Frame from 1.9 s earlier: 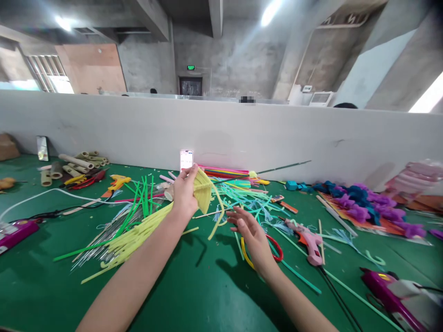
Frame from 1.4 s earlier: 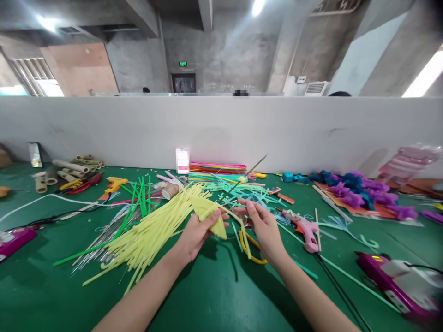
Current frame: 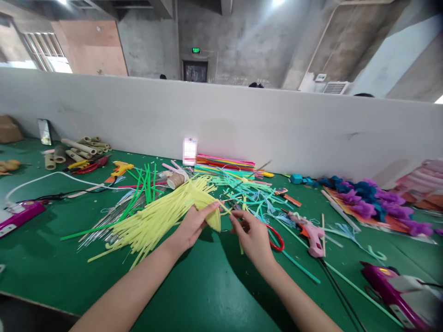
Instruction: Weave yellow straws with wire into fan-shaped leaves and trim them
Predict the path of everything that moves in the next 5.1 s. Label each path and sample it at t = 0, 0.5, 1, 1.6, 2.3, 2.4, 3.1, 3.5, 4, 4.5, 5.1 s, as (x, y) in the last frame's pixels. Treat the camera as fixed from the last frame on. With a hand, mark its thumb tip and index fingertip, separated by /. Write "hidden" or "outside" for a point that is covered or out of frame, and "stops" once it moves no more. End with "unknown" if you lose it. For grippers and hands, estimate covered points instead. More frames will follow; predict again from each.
left hand: (220, 203)/(223, 203) (217, 201)/(221, 200) (213, 198)/(216, 196) (212, 197)/(214, 195) (211, 197)/(212, 194) (213, 198)/(214, 195) (213, 200)/(215, 197) (211, 198)/(214, 197) (213, 199)/(212, 191) (211, 196)/(213, 193) (209, 195)/(211, 192)

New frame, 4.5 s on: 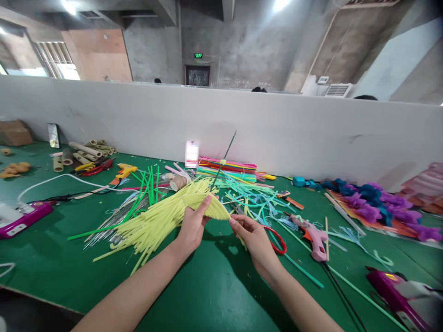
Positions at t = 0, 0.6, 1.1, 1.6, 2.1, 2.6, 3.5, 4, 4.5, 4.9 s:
left hand: (212, 198)/(214, 195) (210, 197)/(212, 194) (214, 200)/(212, 195) (223, 207)/(219, 200) (222, 205)/(219, 200) (214, 199)/(212, 194) stops

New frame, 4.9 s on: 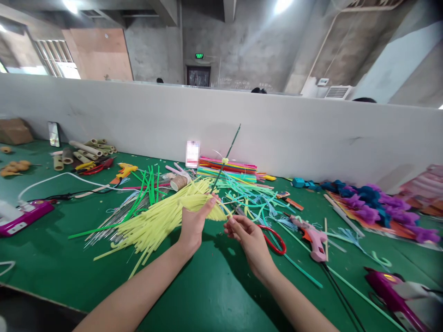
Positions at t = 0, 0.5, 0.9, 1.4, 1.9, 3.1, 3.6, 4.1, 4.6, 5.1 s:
left hand: (215, 199)/(215, 194) (217, 200)/(215, 194) (216, 201)/(215, 195) (217, 202)/(216, 196) (222, 206)/(217, 198) (218, 203)/(214, 196) (215, 200)/(211, 192) (218, 202)/(214, 196) (217, 202)/(214, 194) (225, 209)/(223, 202)

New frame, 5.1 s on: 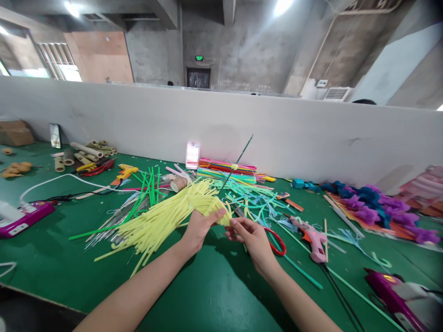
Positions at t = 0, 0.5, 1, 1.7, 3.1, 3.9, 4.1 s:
yellow woven leaf on green wire stem: (214, 210) (214, 210) (215, 202) (223, 207) (255, 218) (218, 212) (215, 208)
left hand: (225, 210)/(223, 203) (224, 210)/(221, 204) (205, 196)/(219, 204) (211, 198)/(218, 194) (234, 228)/(236, 214) (226, 213)/(225, 207) (223, 209)/(224, 201)
right hand: (233, 220)/(229, 224) (232, 220)/(230, 220) (249, 215)/(240, 209) (244, 224)/(228, 214) (255, 205)/(252, 207) (238, 216)/(238, 209) (250, 210)/(248, 208)

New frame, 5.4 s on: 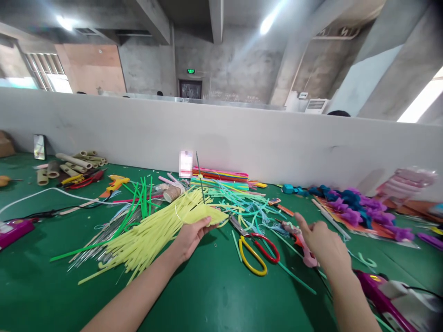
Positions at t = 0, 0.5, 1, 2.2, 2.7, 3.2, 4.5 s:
pink hot glue gun: (303, 243) (303, 235) (319, 211) (256, 216) stops
right hand: (295, 213)/(305, 227) (294, 239)/(305, 248) (306, 209)/(327, 217) (246, 222)/(248, 231) stops

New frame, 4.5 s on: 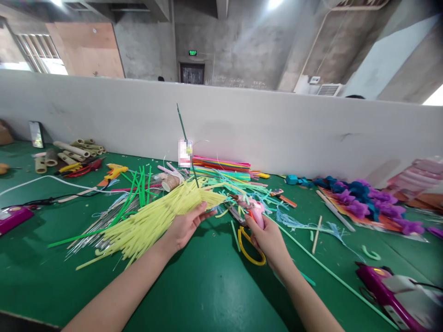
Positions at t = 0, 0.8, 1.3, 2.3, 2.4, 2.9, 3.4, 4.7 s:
yellow woven leaf on green wire stem: (205, 199) (205, 200) (206, 202) (208, 208) (209, 208) (206, 205) (206, 205) (214, 218)
pink hot glue gun: (255, 210) (255, 211) (306, 216) (319, 230) stops
left hand: (206, 204)/(207, 199) (206, 204)/(207, 199) (207, 205)/(209, 194) (211, 209)/(215, 206) (211, 209)/(215, 203) (208, 203)/(210, 193) (208, 203)/(209, 192) (223, 222)/(228, 215)
right hand: (246, 215)/(247, 223) (246, 215)/(247, 224) (295, 216)/(303, 227) (248, 217)/(245, 207) (246, 218)/(243, 209) (241, 224)/(234, 219) (244, 225)/(236, 220) (238, 227)/(232, 223)

